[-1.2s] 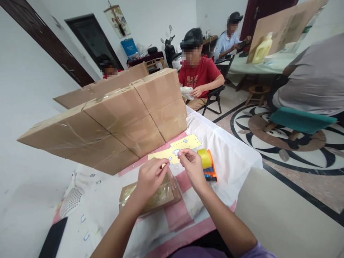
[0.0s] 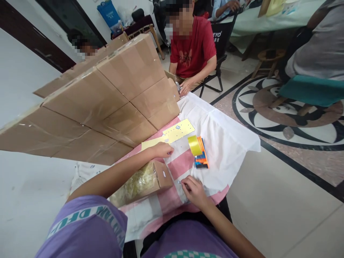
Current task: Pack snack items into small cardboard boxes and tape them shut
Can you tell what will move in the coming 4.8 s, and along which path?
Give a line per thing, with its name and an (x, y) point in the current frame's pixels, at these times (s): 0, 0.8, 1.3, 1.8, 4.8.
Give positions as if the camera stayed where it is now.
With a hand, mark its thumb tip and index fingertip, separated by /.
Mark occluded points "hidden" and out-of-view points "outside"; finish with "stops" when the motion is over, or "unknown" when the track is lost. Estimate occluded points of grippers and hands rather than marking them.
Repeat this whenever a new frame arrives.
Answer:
small taped cardboard box: (143, 182) (143, 182) (140, 184) (140, 184) (182, 100)
orange and blue tape dispenser with yellow tape: (198, 151) (198, 151) (198, 151) (198, 151) (206, 137)
small blue-edged white label: (180, 182) (180, 179) (170, 173) (164, 175) (184, 109)
left hand: (168, 156)/(170, 155) (158, 142)/(155, 140) (112, 187)/(111, 180) (118, 187)/(120, 187) (148, 193)/(147, 184)
right hand: (183, 183)/(181, 185) (182, 178)/(183, 181) (168, 173)/(171, 175) (164, 173)/(164, 173) (211, 128)/(214, 121)

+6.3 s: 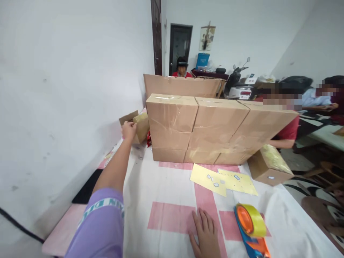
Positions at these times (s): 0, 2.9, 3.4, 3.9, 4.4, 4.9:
small cardboard box with notched flaps: (137, 128) (184, 213) (188, 221) outside outside outside
pink and blue wipes pack: hidden hidden (183, 206) (187, 214) (197, 238) (184, 231)
right hand: (193, 230)/(193, 212) (207, 234)/(203, 237) (211, 241)/(217, 217) (195, 232)/(199, 213) outside outside

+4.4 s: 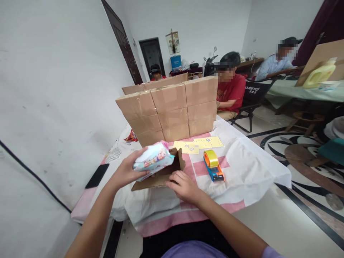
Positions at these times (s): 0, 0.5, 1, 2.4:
small cardboard box with notched flaps: (161, 174) (163, 168) (164, 168) (161, 167)
pink and blue wipes pack: (154, 159) (151, 164) (156, 172) (167, 164)
left hand: (149, 172)/(148, 149) (144, 173)/(148, 154) (150, 182)/(149, 158) (163, 171)/(164, 162)
right hand: (171, 183)/(165, 184) (173, 182)/(170, 181) (177, 178)/(175, 180) (173, 182)/(169, 183)

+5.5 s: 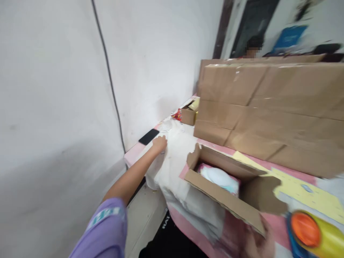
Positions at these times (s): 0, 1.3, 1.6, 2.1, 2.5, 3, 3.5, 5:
small cardboard box with notched flaps: (228, 188) (220, 182) (221, 179) (215, 180) (213, 176) (220, 183) hidden (211, 178)
orange and blue tape dispenser with yellow tape: (314, 237) (314, 237) (314, 237) (314, 237) (314, 237) (314, 237) (313, 256) outside
left hand: (170, 139)/(167, 137) (201, 159)/(205, 154) (214, 167)/(215, 151) (192, 168)/(195, 162) (192, 164)/(183, 148) (199, 170)/(211, 166) unknown
right hand: (245, 221)/(252, 212) (238, 222)/(256, 209) (242, 226)/(256, 210) (259, 198)/(247, 193) (255, 199)/(257, 179) (260, 194)/(250, 182) (321, 241)/(313, 238) unknown

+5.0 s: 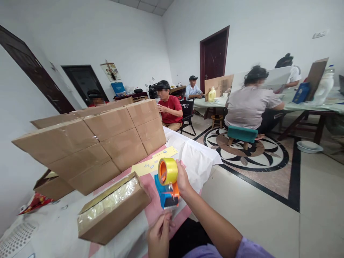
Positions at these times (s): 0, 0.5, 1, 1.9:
small cardboard box with notched flaps: (113, 210) (113, 210) (113, 210) (115, 201)
orange and blue tape dispenser with yellow tape: (168, 183) (197, 208) (170, 163) (137, 165)
right hand: (176, 159)/(170, 167) (194, 182)/(190, 194) (165, 152)/(170, 154) (129, 159)/(138, 163)

